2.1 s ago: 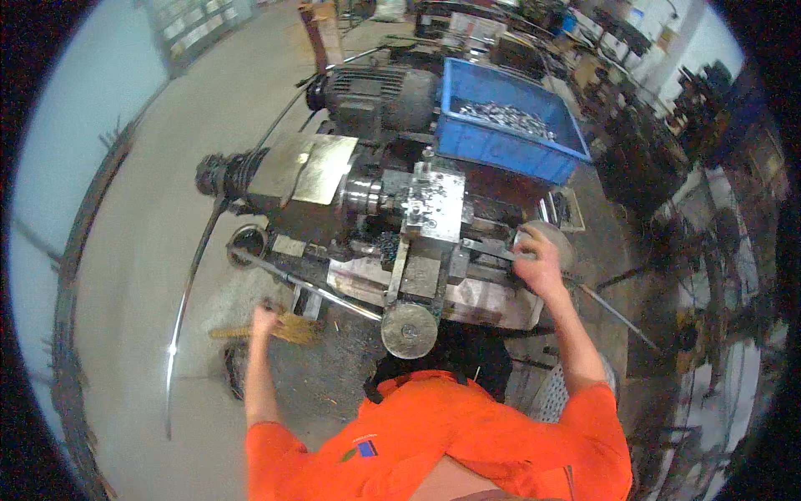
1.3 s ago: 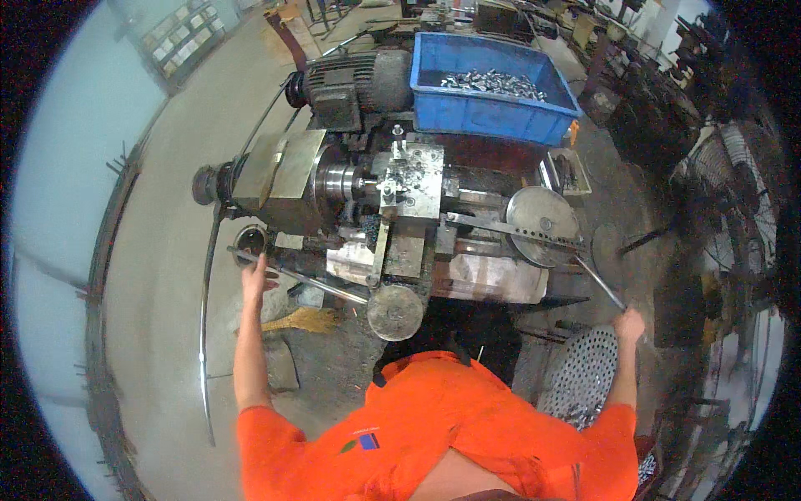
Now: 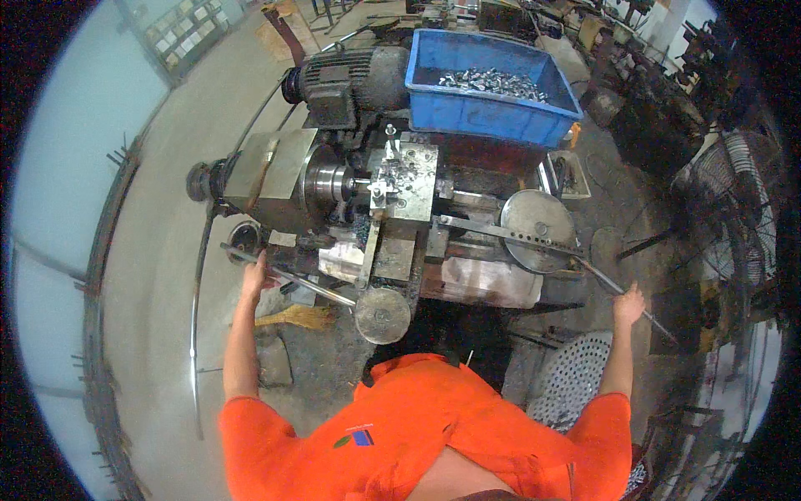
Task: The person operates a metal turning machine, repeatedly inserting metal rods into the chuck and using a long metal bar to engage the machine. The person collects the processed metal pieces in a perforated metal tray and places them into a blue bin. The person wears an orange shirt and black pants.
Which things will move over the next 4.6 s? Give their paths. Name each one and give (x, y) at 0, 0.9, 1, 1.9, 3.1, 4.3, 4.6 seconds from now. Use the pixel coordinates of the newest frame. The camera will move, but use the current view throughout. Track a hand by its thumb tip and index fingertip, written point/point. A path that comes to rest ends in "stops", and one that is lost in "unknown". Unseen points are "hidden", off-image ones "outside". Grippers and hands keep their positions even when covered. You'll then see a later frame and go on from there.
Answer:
long steel chuck lever: (195, 301) (195, 301) (195, 301) (215, 294) (198, 262) (219, 306) (218, 305)
left hand: (261, 251)/(271, 265) (303, 302)/(291, 296) (300, 303)/(290, 297) (223, 338)/(219, 346) (209, 287)/(211, 298) (236, 339)/(224, 335) (234, 345)/(225, 345)
right hand: (617, 298)/(635, 284) (559, 282)/(559, 271) (528, 251)/(527, 235) (353, 200)/(356, 190) (603, 400)/(603, 404) (367, 196)/(371, 187) (357, 191)/(361, 184)

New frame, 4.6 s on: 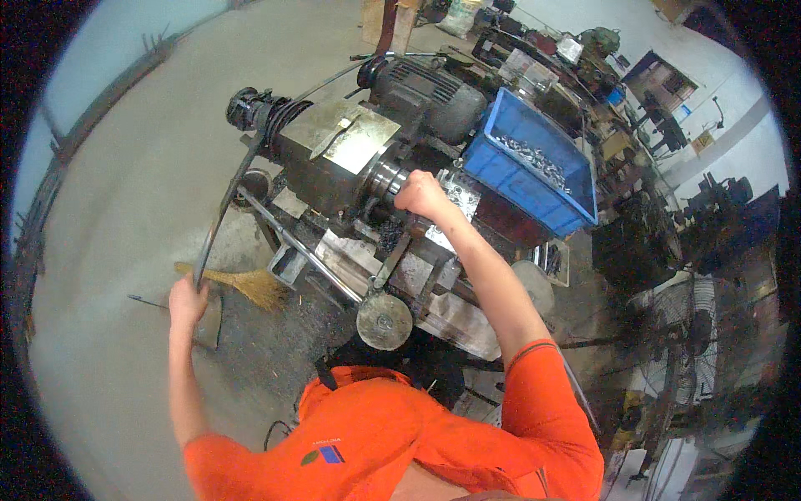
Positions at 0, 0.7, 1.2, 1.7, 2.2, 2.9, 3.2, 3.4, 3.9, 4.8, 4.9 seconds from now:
long steel chuck lever: (210, 238) (175, 202) (184, 219) (184, 219) (184, 219) (184, 219) (184, 219) (184, 219) (184, 219) (194, 220) (206, 230)
steel feed lever on large disc: (578, 391) (578, 391) (579, 388) (547, 404) (501, 407) (575, 384) stops
small black control handle: hidden hidden (272, 245) hidden hidden hidden (271, 254) (280, 268) (266, 263) hidden hidden
short metal rod: (403, 187) (419, 196) (419, 196) (419, 196) (419, 196) (419, 196) (419, 196) (419, 196) (419, 196) (406, 192) (405, 191)
left hand: (206, 287)/(195, 283) (166, 224)/(161, 214) (268, 260)/(269, 251) (265, 204)/(265, 218) (271, 208)/(271, 221) (270, 207)/(270, 223) (280, 257)/(265, 251) (294, 266)/(278, 267) (271, 268)/(264, 258) (178, 261)/(168, 265) (196, 276)/(184, 278)
right hand: (404, 200)/(409, 196) (428, 213)/(430, 205) (553, 362)/(559, 351) (539, 416)/(548, 415) (487, 430)/(488, 426) (558, 383)/(580, 373) (519, 393)/(536, 381) (514, 394)/(522, 385) (510, 299)/(515, 283) (397, 209)/(401, 200) (397, 209)/(400, 200)

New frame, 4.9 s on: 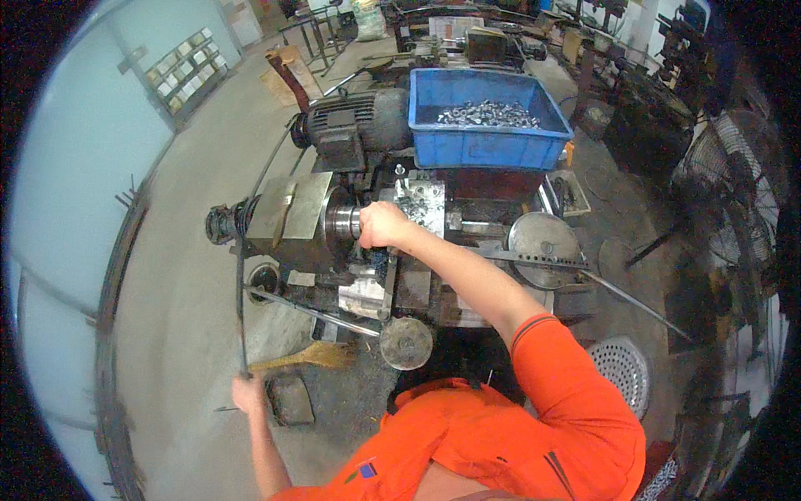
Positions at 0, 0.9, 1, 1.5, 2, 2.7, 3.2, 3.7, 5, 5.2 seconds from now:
long steel chuck lever: (240, 336) (233, 306) (233, 306) (233, 306) (233, 306) (244, 328) (244, 341) (205, 334) (219, 342) (219, 342)
steel feed lever on large disc: (638, 303) (638, 303) (638, 303) (638, 303) (638, 303) (638, 303) (638, 303) (638, 303) (627, 315) (592, 355)
short metal rod: hidden hidden hidden hidden (605, 408) (510, 262) (373, 217) stops
left hand: (250, 374)/(243, 380) (237, 334)/(241, 330) (236, 331)/(239, 326) (234, 326)/(236, 323) (237, 328)/(239, 323) (256, 343)/(249, 340) (262, 383)/(251, 383) (203, 368)/(198, 366) (274, 296)/(280, 307) (278, 290)/(286, 304)
right hand: (370, 241)/(371, 230) (580, 350)/(592, 333) (611, 390)/(620, 381) (613, 418)/(619, 419) (608, 406)/(614, 407) (523, 277)/(513, 274) (377, 228)/(377, 224) (370, 220)/(382, 218) (629, 327)/(635, 328) (590, 373)/(594, 370)

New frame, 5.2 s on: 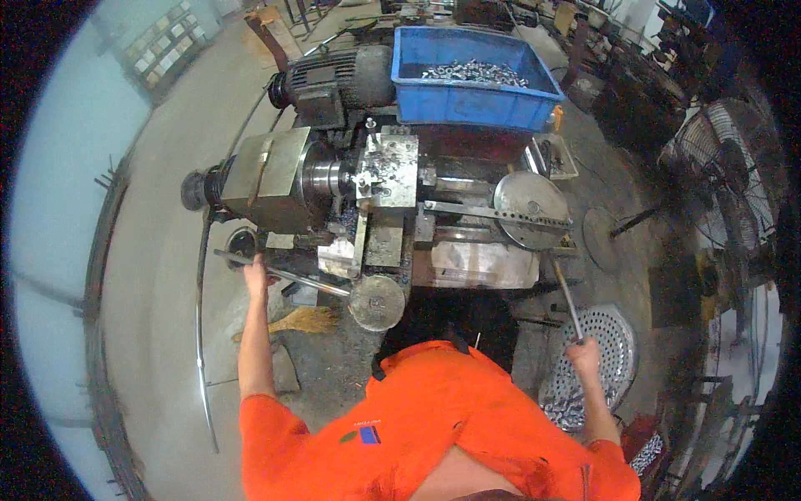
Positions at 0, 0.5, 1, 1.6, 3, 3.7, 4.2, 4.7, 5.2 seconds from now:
long steel chuck lever: (199, 311) (199, 311) (199, 311) (199, 311) (188, 301) (221, 286) (216, 287) (224, 272) (224, 272)
steel feed lever on large disc: (577, 326) (556, 327) (628, 275) stops
short metal rod: (350, 177) (350, 177) (350, 177) (350, 177) (343, 179) (347, 175) (410, 132) hidden hidden
left hand: (258, 250)/(266, 265) (259, 250)/(266, 262) (266, 249)/(273, 259) (313, 288)/(303, 288) (191, 323)/(193, 329) (239, 311)/(236, 313) (237, 310)/(235, 310) (224, 301)/(226, 295) (212, 288)/(214, 285)
right hand: (575, 345)/(579, 343) (548, 357)/(549, 352) (620, 278)/(636, 262) (557, 311)/(563, 297) (347, 196)/(352, 184) (353, 185)/(357, 177) (413, 153)/(417, 144) (502, 255)/(502, 229) (609, 409)/(610, 413)

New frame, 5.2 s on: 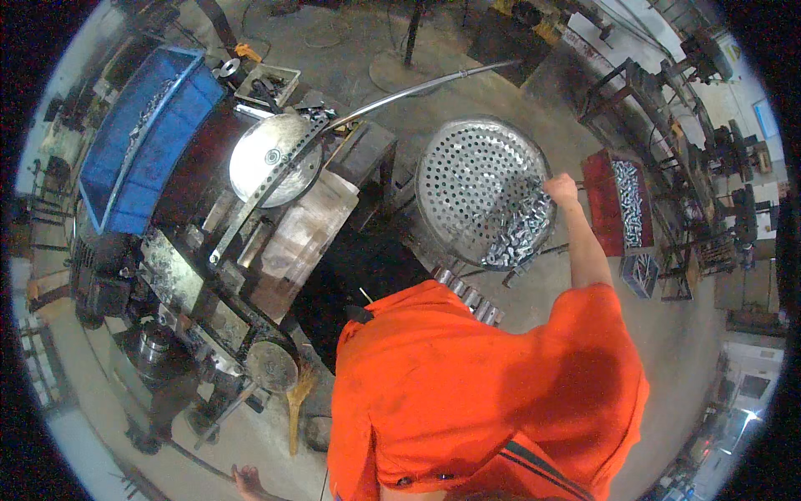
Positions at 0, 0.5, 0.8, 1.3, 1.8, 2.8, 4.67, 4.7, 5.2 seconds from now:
long steel chuck lever: (206, 466) (206, 466) (217, 476) (222, 489) (233, 493) outside (244, 490) stops
steel feed lever on large disc: (419, 89) (419, 89) (419, 89) (419, 89) (419, 89) hidden (405, 202) (406, 202) (429, 89)
steel tool block carriage: (171, 269) (171, 269) (171, 269) (171, 269) (171, 269) (171, 269) (174, 279) (173, 279) (192, 257)
short metal rod: (546, 188) (525, 184) (520, 179) (395, 206) (178, 274) (165, 307) (169, 314) stops
left hand: (235, 470)/(234, 466) (243, 474)/(242, 469) (245, 470)/(243, 465) (244, 470)/(245, 466) (261, 470)/(254, 474) outside (211, 418)/(223, 415) (211, 418)/(224, 416) (213, 411)/(225, 408)
right hand: (544, 182)/(550, 183) (525, 181)/(531, 176) (519, 176)/(527, 169) (512, 155)/(519, 155) (207, 279)/(187, 290) (168, 323)/(166, 310) (427, 219)/(429, 211) (427, 219)/(428, 211) (425, 99)/(426, 83)

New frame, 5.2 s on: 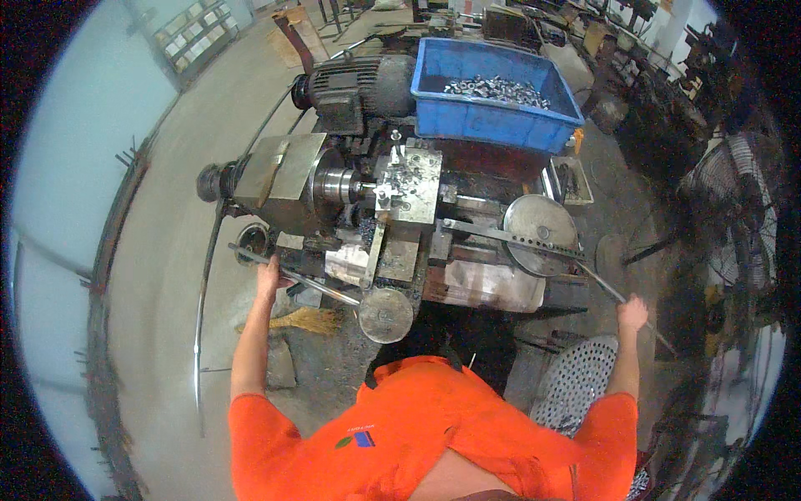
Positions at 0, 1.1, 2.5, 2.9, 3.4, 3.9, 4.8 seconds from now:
long steel chuck lever: (200, 301) (200, 301) (222, 286) (222, 273) (222, 273) (222, 273) (223, 309)
short metal rod: hidden hidden hidden hidden hidden (595, 417) (499, 236)
left hand: (275, 254)/(282, 265) (309, 302)/(297, 298) (235, 301)/(237, 299) (227, 290)/(228, 300) (233, 307)/(239, 298) (217, 281)/(226, 282) (237, 318)/(231, 317)
right hand: (619, 308)/(631, 301) (545, 300)/(546, 285) (450, 149)/(445, 115) (545, 318)/(550, 304) (612, 428)/(611, 431) (599, 413)/(605, 420) (508, 270)/(495, 248)

